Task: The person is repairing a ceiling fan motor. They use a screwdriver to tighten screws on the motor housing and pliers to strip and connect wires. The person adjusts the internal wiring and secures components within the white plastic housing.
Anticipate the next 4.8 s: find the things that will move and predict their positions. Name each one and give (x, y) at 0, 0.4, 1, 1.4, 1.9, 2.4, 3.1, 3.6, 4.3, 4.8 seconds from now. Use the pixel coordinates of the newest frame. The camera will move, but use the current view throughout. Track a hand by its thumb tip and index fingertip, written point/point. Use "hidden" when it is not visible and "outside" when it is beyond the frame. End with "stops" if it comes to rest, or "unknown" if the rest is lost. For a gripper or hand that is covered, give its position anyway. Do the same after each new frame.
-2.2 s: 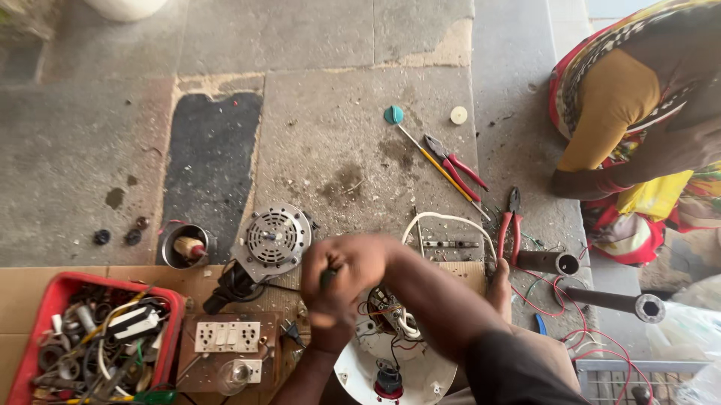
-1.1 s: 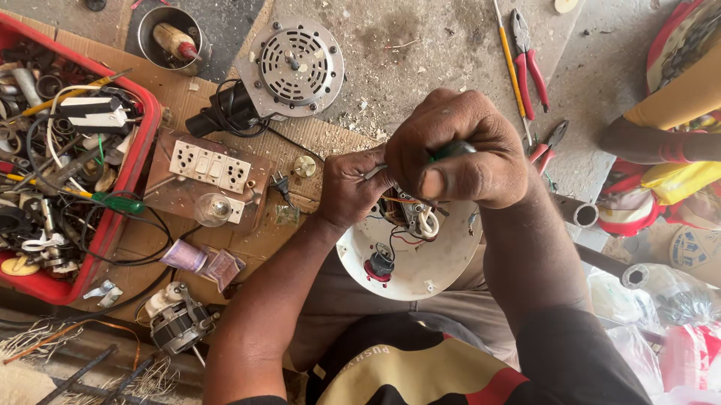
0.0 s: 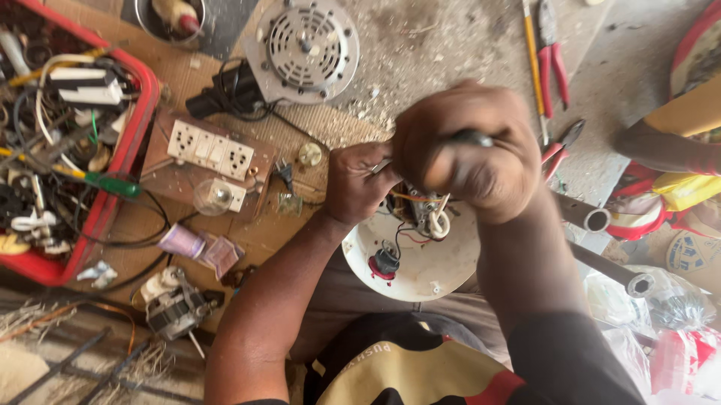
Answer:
green-handled screwdriver: (464, 141) (440, 157) (417, 143) (405, 136) (445, 141) (420, 91) (390, 146) (443, 156) (426, 156) (424, 162)
white plastic motor housing: (411, 233) (408, 231) (408, 233) (406, 233) (404, 226) (392, 221) (390, 234) (413, 227) (417, 221) (417, 221)
left hand: (411, 162)/(406, 156) (409, 164)/(404, 153) (401, 153)/(404, 138) (396, 146)/(396, 136) (396, 152)/(390, 148) (380, 153)/(375, 151) (383, 155)/(377, 151) (418, 163)/(414, 139) (415, 154)/(408, 130) (417, 156)/(408, 135)
right hand: (430, 155)/(418, 157) (464, 157)/(426, 163) (433, 90)/(424, 107) (396, 191)/(387, 192) (421, 139)/(392, 148) (396, 65)/(381, 83) (353, 175)/(378, 170) (489, 130)/(439, 154) (464, 139)/(420, 121) (457, 158)/(425, 135)

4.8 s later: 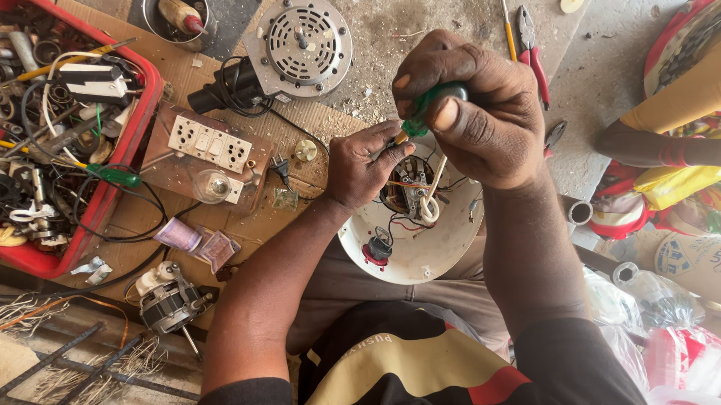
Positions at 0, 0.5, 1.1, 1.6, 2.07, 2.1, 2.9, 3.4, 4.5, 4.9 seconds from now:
green-handled screwdriver: (415, 124) (437, 106) (413, 110) (409, 103) (422, 127) (430, 123) (420, 101) (419, 111) (435, 77) (442, 60)
white plastic motor housing: (410, 211) (404, 220) (393, 221) (390, 219) (393, 228) (394, 227) (409, 203) (403, 212) (393, 224) (400, 223)
left hand: (410, 148)/(401, 128) (404, 147)/(395, 144) (367, 160)/(358, 150) (372, 144)/(371, 138) (379, 154)/(374, 150) (380, 155)/(375, 151) (401, 135)/(401, 119) (406, 142)/(399, 124) (398, 154)/(394, 141) (387, 150)/(385, 142)
right hand: (445, 116)/(415, 100) (432, 131)/(399, 120) (403, 62)/(387, 76) (377, 107)/(372, 142) (395, 139)/(396, 150) (393, 129)/(396, 142) (412, 93)/(423, 45) (418, 97)/(435, 57) (445, 97)/(430, 106) (435, 120)/(413, 156)

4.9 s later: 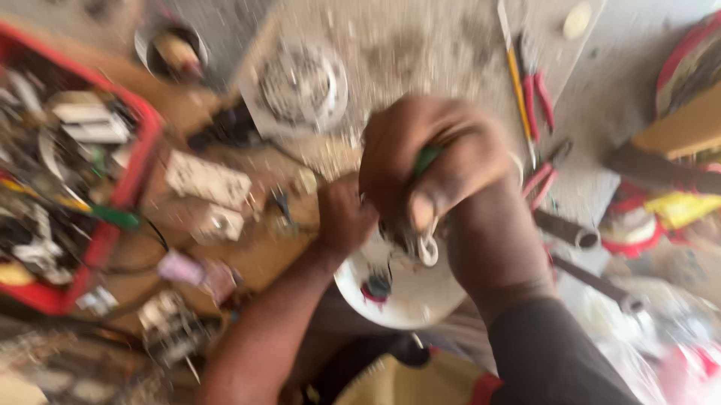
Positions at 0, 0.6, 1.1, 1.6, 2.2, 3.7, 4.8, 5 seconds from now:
green-handled screwdriver: (426, 160) (424, 187) (402, 195) (462, 174) (396, 167) (403, 188) (418, 203) (444, 236)
left hand: (385, 187)/(384, 179) (391, 191)/(388, 182) (400, 188)/(394, 184) (398, 187)/(397, 178) (384, 177)/(383, 180) (389, 189)/(381, 178) (395, 184)/(392, 175) (412, 198)/(408, 183)
right hand: (416, 234)/(400, 247) (447, 254)/(408, 244) (393, 159)/(386, 150) (435, 153)/(407, 151) (407, 202)/(389, 204) (365, 244)/(354, 238) (401, 213)/(383, 185) (459, 272)/(432, 236)

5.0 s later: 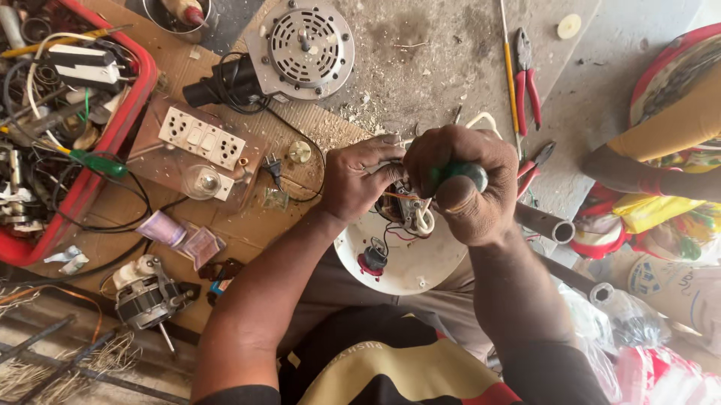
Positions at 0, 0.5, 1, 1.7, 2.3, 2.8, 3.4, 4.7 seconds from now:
green-handled screwdriver: (451, 177) (441, 169) (443, 172) (467, 147) (443, 148) (459, 116) (436, 136) (453, 111)
left hand: (408, 169)/(406, 154) (412, 175)/(409, 155) (409, 175)/(406, 156) (403, 161)/(402, 151) (400, 163)/(403, 149) (387, 167)/(387, 160) (402, 163)/(396, 155) (403, 157)/(399, 147)
right hand: (466, 202)/(435, 184) (511, 168)/(457, 159) (497, 178)/(443, 159) (471, 202)/(428, 200) (463, 105)/(438, 118) (428, 176)/(435, 181) (444, 142)/(411, 129) (423, 138)/(403, 112)

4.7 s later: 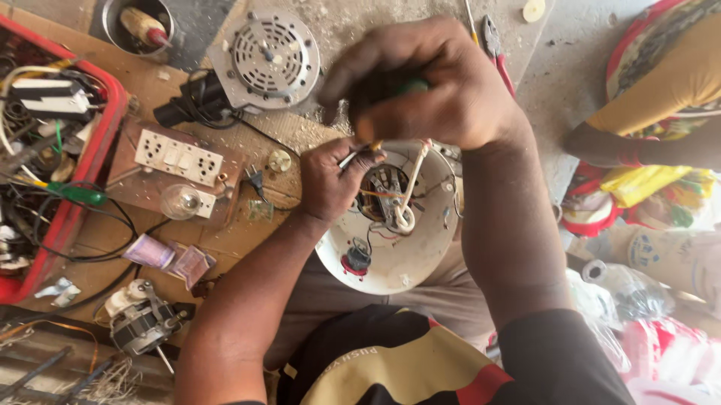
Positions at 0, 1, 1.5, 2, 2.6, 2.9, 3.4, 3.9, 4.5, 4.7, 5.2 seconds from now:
green-handled screwdriver: (394, 104) (488, 173) (600, 274) (456, 320) stops
white plastic motor housing: (386, 217) (373, 211) (325, 214) (320, 218) (331, 231) (332, 231) (347, 231) (381, 223) (390, 208) stops
white knotted power cord: hidden (441, 106) (358, 113) (355, 119) (370, 136) (371, 136) (392, 137) (423, 132) (416, 114) stops
left hand: (379, 154)/(375, 145) (338, 194)/(321, 161) (283, 211)/(275, 215) (277, 208)/(272, 199) (284, 214)/(281, 206) (284, 215)/(281, 206) (293, 216)/(293, 205) (314, 217)/(318, 188) (335, 207)/(314, 176) (384, 261)/(381, 243) (390, 263)/(391, 260)
right hand: (382, 133)/(360, 109) (436, 162)/(433, 138) (551, 285)/(543, 261) (447, 191)/(441, 204) (403, 151)/(390, 140) (403, 154)/(390, 141) (404, 140)/(395, 134) (482, 158)/(476, 154) (493, 223)/(487, 213) (469, 270)/(464, 261) (485, 255)/(491, 235)

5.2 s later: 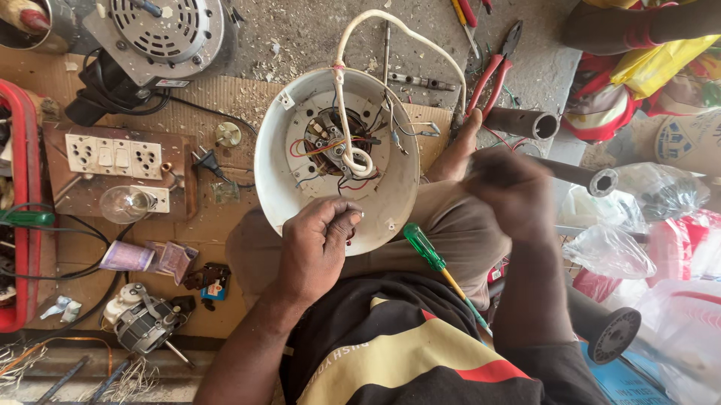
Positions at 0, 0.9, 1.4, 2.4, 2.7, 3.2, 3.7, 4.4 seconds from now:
red-handled cutting pliers: (495, 70) (495, 70) (498, 65) (524, 44) (641, 29) (633, 180) (614, 195) (557, 200)
white knotted power cord: (344, 39) (344, 37) (335, 55) (344, 52) (346, 46) stops
left hand: (361, 218)/(363, 214) (328, 210)/(340, 214) (251, 241)/(260, 240) (241, 218)/(247, 203) (356, 186)/(370, 162) (393, 99)/(396, 124) (340, 205)/(332, 204) (387, 201)/(392, 189)
right hand: (466, 188)/(470, 164) (501, 153)/(498, 146) (476, 78)/(470, 81) (551, 42)/(552, 30) (698, 65)/outside (680, 144)/outside (712, 188)/outside (667, 207)/(716, 134)

